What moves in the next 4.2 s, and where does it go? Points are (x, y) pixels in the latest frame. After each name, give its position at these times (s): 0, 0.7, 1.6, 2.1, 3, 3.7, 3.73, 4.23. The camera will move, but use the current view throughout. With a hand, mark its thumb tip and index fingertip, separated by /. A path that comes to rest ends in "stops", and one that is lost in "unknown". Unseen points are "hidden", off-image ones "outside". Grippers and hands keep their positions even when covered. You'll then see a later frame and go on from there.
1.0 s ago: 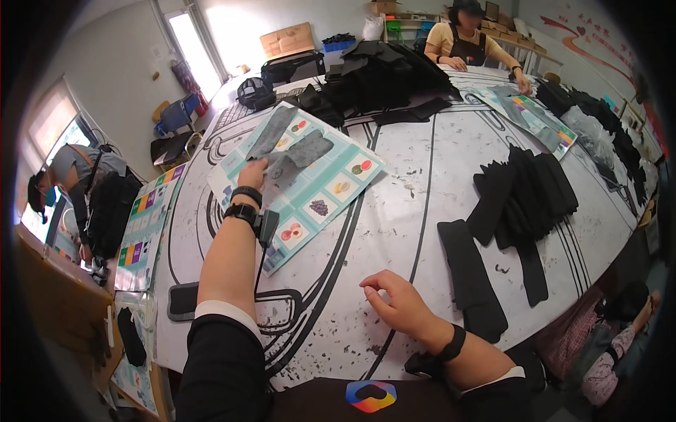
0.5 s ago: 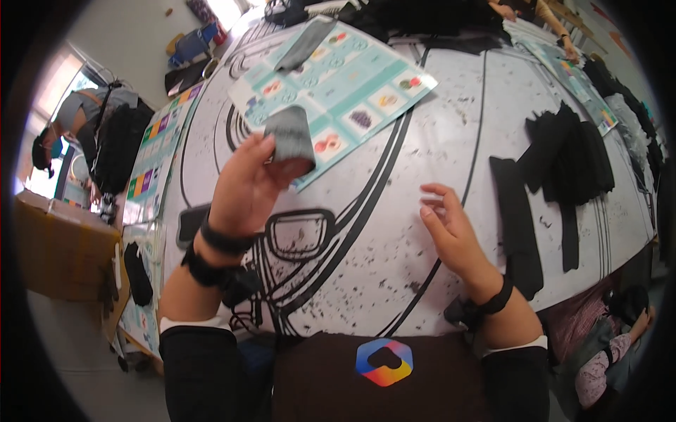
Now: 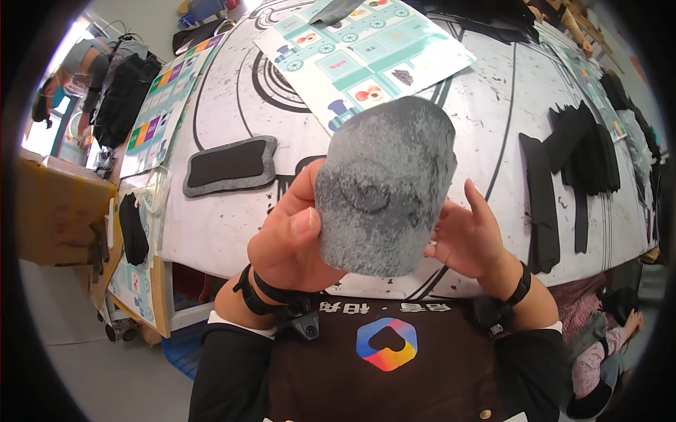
mottled gray fabric piece: (387, 179) (400, 226) (379, 230) (381, 233) (413, 224) stops
long black fabric piece: (540, 200) (540, 200) (540, 200) (540, 200) (540, 200) (540, 200) (540, 200) (400, 252)
left hand: (292, 207)/(351, 157) (331, 244)/(323, 228) (324, 247)/(320, 241) (322, 253)/(324, 249) (295, 253)/(295, 245) (279, 248)/(277, 239) (275, 249)/(276, 240) (325, 261)/(337, 252)
right hand: (469, 181)/(410, 196) (460, 237)/(476, 200) (480, 228)/(490, 222) (480, 228)/(485, 223) (478, 235)/(482, 220) (565, 215)/(569, 204) (565, 220)/(568, 206) (463, 285)/(472, 264)

